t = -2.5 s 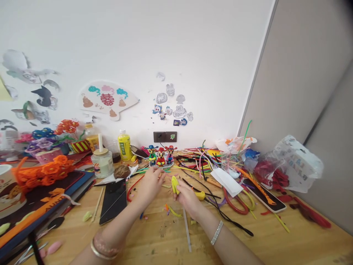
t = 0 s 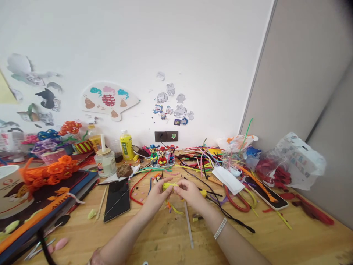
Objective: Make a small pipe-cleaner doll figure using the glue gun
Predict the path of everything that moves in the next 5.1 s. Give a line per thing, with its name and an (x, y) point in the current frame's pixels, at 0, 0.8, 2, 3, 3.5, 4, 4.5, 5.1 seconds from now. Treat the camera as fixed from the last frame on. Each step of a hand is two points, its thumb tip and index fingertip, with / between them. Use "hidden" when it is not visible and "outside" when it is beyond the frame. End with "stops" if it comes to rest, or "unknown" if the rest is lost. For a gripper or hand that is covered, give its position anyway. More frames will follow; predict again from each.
yellow pipe cleaner: (169, 185) (170, 188) (174, 195) (175, 193) (173, 200) (176, 191) (175, 183) (174, 184)
yellow pipe cleaner: (169, 185) (169, 194) (170, 202) (173, 195) (169, 208) (175, 193) (175, 185) (174, 186)
left hand: (174, 186)/(173, 179) (176, 190)/(176, 191) (177, 196)/(177, 201) (180, 199)/(182, 198) (174, 188)/(181, 195) (180, 195)/(181, 193) (172, 187)/(172, 190) (174, 190)/(176, 180)
right hand: (174, 187)/(176, 192) (177, 187)/(180, 196) (175, 189)/(175, 191) (179, 181)/(181, 187) (175, 189)/(176, 194) (176, 185)/(177, 183) (180, 185)/(176, 181) (180, 178)/(178, 181)

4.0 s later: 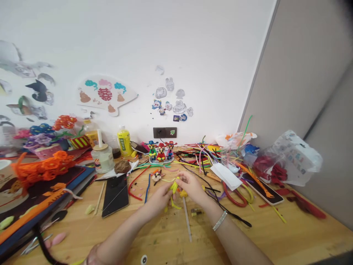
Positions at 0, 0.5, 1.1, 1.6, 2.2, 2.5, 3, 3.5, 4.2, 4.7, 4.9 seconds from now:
yellow pipe cleaner: (174, 187) (174, 180) (173, 180) (182, 179) (176, 191) (176, 189) (184, 185) (184, 180) (175, 192) (176, 192) (177, 187)
yellow pipe cleaner: (174, 189) (174, 181) (173, 182) (168, 190) (165, 197) (165, 208) (161, 183) stops
left hand: (178, 191)/(180, 189) (171, 183)/(171, 186) (172, 186)/(174, 176) (173, 184)/(178, 182) (166, 177)/(166, 174) (180, 192)/(181, 199) (184, 197)/(180, 205) (183, 189)/(181, 201) (179, 188)/(178, 200) (179, 189)/(177, 195) (179, 188)/(178, 194)
right hand: (175, 181)/(176, 179) (178, 181)/(175, 177) (179, 175)/(177, 178) (189, 166)/(187, 174) (177, 181)/(181, 189) (178, 176)/(179, 183) (189, 167)/(190, 174) (184, 172)/(183, 177) (177, 188)/(172, 190) (177, 190)/(171, 189) (177, 189)/(172, 184)

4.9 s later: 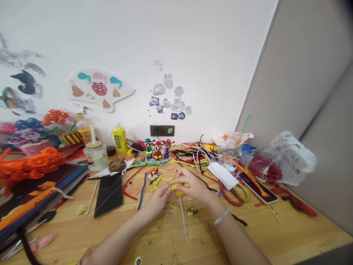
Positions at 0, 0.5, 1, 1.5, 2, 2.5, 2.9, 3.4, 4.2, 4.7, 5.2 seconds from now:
left hand: (176, 188)/(174, 194) (176, 188)/(179, 195) (170, 191)/(173, 194) (173, 190)/(172, 201) (166, 195)/(172, 194) (173, 191)/(176, 193) (171, 191)/(170, 191) (168, 192)/(169, 193) (166, 194)/(167, 194) (170, 192)/(168, 193) (150, 186)/(154, 181)
right hand: (174, 188)/(169, 183) (177, 182)/(178, 182) (174, 184)/(174, 189) (172, 189)/(178, 193) (172, 181)/(175, 192) (171, 186)/(178, 195) (171, 183)/(177, 192) (174, 180)/(178, 190) (177, 178)/(181, 188) (172, 183)/(171, 193) (175, 179)/(175, 189)

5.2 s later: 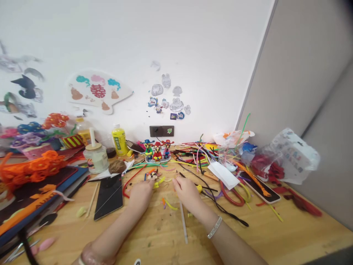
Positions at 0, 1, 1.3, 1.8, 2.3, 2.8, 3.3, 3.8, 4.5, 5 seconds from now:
yellow pipe cleaner: (168, 189) (161, 187) (149, 177) (141, 175) (145, 175) (155, 182) (155, 182) (158, 184) (163, 189) (161, 186)
yellow pipe cleaner: (158, 183) (164, 201) (156, 187) (154, 189) (161, 184) (178, 170) (161, 169) (161, 172) (159, 172) (179, 172)
left hand: (150, 187)/(154, 181) (166, 185)/(164, 191) (159, 174)/(161, 179) (153, 169)/(151, 178) (156, 171)/(154, 181) (167, 183)/(162, 192) (168, 180)/(162, 189) (171, 184)/(171, 187) (171, 195)/(177, 186) (173, 186)/(173, 177)
right hand: (175, 179)/(175, 189) (167, 189)/(167, 192) (163, 194)/(160, 189) (165, 191)/(165, 197) (173, 176)/(174, 180) (203, 156)/(206, 161) (165, 186)/(169, 192) (166, 183)/(171, 191) (163, 190)/(166, 193) (169, 181)/(171, 183)

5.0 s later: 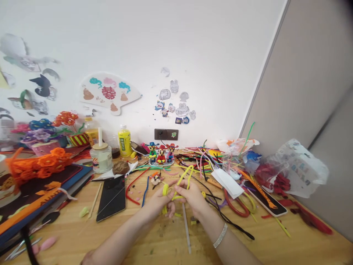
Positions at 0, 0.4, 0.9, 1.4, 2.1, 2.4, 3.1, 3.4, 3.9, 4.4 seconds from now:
yellow pipe cleaner: (165, 190) (165, 191) (176, 205) (177, 205) (175, 203) (179, 207) (169, 193) (171, 196) (161, 186) (165, 192)
yellow pipe cleaner: (185, 177) (188, 178) (191, 199) (188, 204) (189, 200) (190, 198) (188, 177) (187, 187) (177, 176) (177, 190)
left hand: (178, 191)/(177, 181) (179, 192)/(180, 186) (188, 208)/(188, 215) (190, 210)/(190, 222) (190, 209)/(186, 213) (191, 212)/(185, 219) (183, 194)/(177, 200) (186, 197)/(178, 204) (174, 185)/(169, 193) (178, 193)/(170, 200)
right hand: (174, 186)/(176, 188) (176, 184)/(177, 187) (199, 170)/(195, 182) (190, 173)/(186, 183) (191, 171)/(188, 179) (191, 172)/(189, 179) (181, 181)/(178, 188) (194, 170)/(193, 177) (187, 176)/(182, 174) (177, 193)/(178, 197)

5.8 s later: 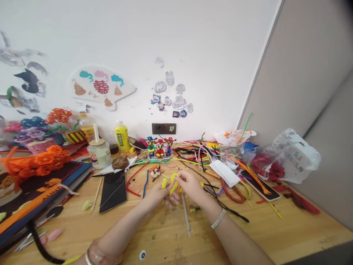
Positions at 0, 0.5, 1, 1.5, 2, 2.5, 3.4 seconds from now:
left hand: (177, 184)/(175, 189) (180, 188)/(176, 196) (179, 185)/(175, 193) (178, 184)/(174, 192) (175, 178)/(177, 186) (171, 178)/(176, 198) (110, 148)/(91, 147)
right hand: (175, 177)/(177, 182) (174, 183)/(176, 188) (174, 178)/(175, 181) (178, 171)/(176, 180) (179, 171)/(178, 180) (168, 185)/(164, 183) (177, 176)/(176, 179)

